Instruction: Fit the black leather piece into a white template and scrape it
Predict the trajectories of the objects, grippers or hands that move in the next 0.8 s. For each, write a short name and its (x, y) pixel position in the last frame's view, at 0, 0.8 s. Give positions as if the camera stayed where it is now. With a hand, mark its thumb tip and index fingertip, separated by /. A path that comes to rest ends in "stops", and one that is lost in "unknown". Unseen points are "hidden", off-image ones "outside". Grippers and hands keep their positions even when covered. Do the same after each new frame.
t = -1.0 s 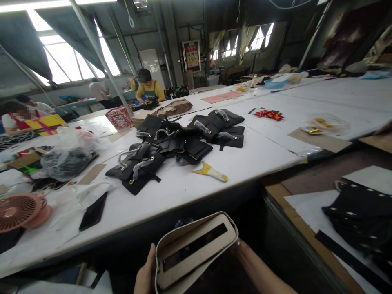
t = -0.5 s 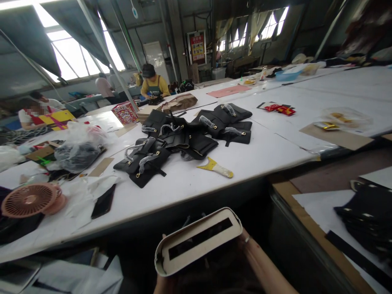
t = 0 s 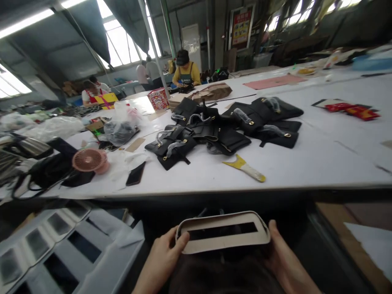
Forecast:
left hand: (186, 232)/(183, 238) (179, 230)/(178, 250)
right hand: (266, 222)/(249, 225) (263, 221)/(258, 237)

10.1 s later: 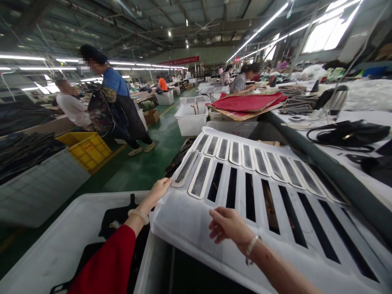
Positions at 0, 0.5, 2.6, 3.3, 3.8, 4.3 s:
right hand: (209, 209)/(209, 218) (181, 174)/(180, 177) unknown

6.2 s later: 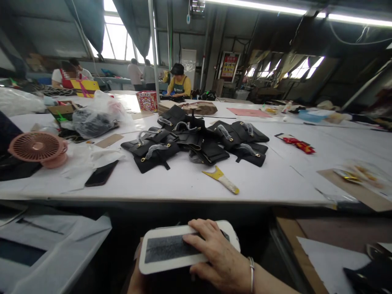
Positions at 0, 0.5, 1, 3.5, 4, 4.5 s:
white oval slotted template: hidden (192, 252) (178, 255) (193, 242) (194, 242) (196, 242)
black leather piece with white-edged base: (187, 247) (194, 243) (184, 247) (196, 245) (197, 244) (199, 244)
right hand: (190, 275)/(182, 239) (196, 255)/(185, 236) (195, 252)/(186, 232) (154, 254)/(143, 259) (154, 259)/(141, 254) (159, 258)/(148, 249)

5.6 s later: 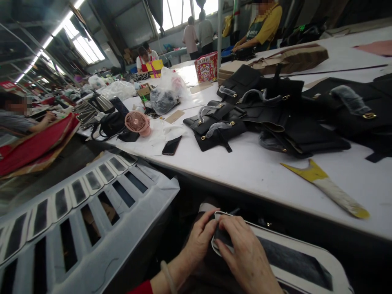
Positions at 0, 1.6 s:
white oval slotted template: (279, 256) (276, 247)
black leather piece with white-edged base: (279, 256) (274, 248)
right hand: (224, 239)/(215, 229) (228, 225)/(231, 223)

